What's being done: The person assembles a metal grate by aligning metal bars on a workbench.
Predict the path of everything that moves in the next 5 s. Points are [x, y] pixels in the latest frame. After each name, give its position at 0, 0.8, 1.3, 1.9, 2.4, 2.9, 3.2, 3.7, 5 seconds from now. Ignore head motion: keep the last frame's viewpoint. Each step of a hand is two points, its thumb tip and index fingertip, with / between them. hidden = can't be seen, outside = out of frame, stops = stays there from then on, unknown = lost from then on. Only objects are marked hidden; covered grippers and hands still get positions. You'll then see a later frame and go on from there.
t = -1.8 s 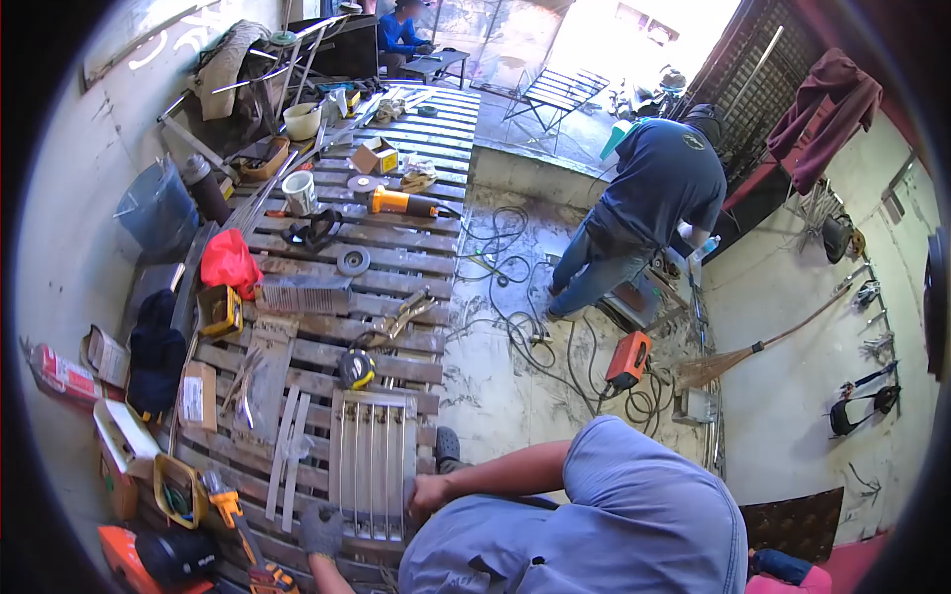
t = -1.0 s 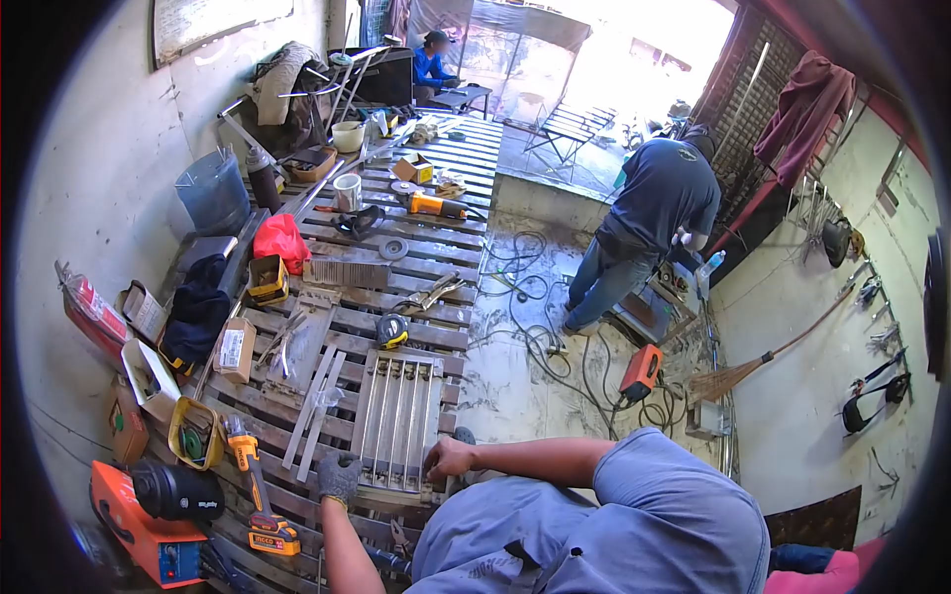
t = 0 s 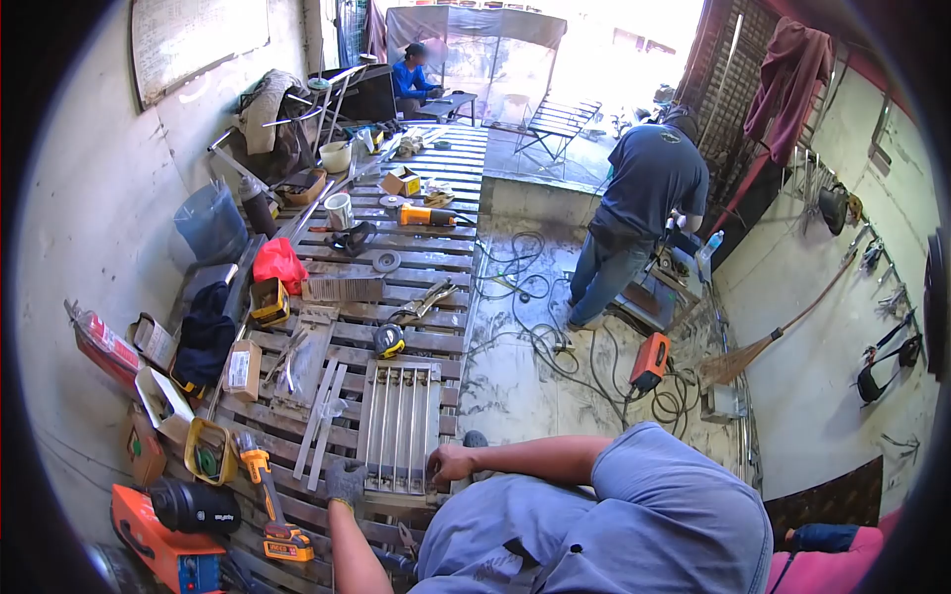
right hand: [435, 483]/[430, 472] [400, 474]/[376, 456] unknown

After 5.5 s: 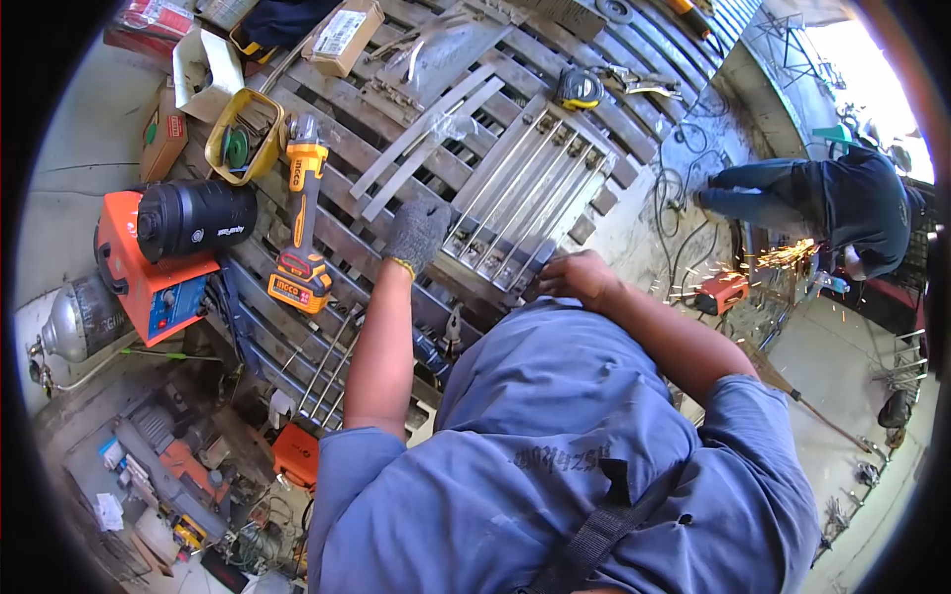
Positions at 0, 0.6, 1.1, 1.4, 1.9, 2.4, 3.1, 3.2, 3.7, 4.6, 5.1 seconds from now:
right hand: [547, 276]/[541, 271] [546, 278]/[540, 276] [547, 280]/[540, 277] [549, 279]/[541, 276] [547, 281]/[540, 278] [544, 282]/[534, 281] [546, 302]/[536, 285] [546, 303]/[536, 285] [548, 303]/[535, 287] [536, 285]/[532, 279] [550, 288]/[535, 278]

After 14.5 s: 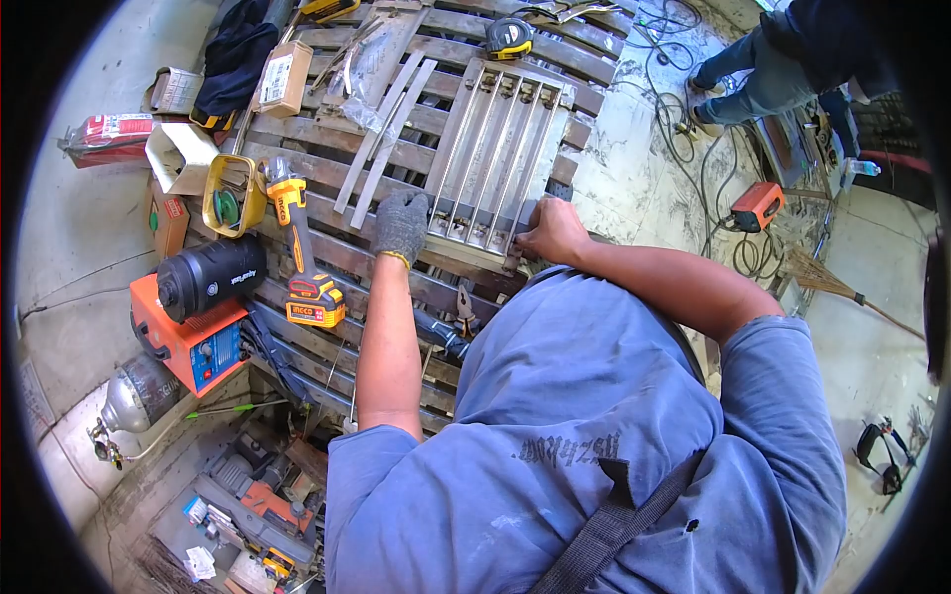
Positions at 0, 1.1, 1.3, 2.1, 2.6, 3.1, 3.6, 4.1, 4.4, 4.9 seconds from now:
flat metal cross strip: [478, 217] [479, 218] [478, 217] [478, 217] [479, 217] [478, 217] [478, 216] [478, 215] [478, 217] [489, 199]
right hand: [526, 239]/[538, 233] [525, 240]/[539, 232] [526, 240]/[540, 232] [527, 240]/[540, 231] [527, 239]/[538, 231] [525, 238]/[537, 229] [524, 238]/[538, 229] [525, 240]/[538, 229] [527, 241]/[539, 231] [539, 224]/[548, 212]

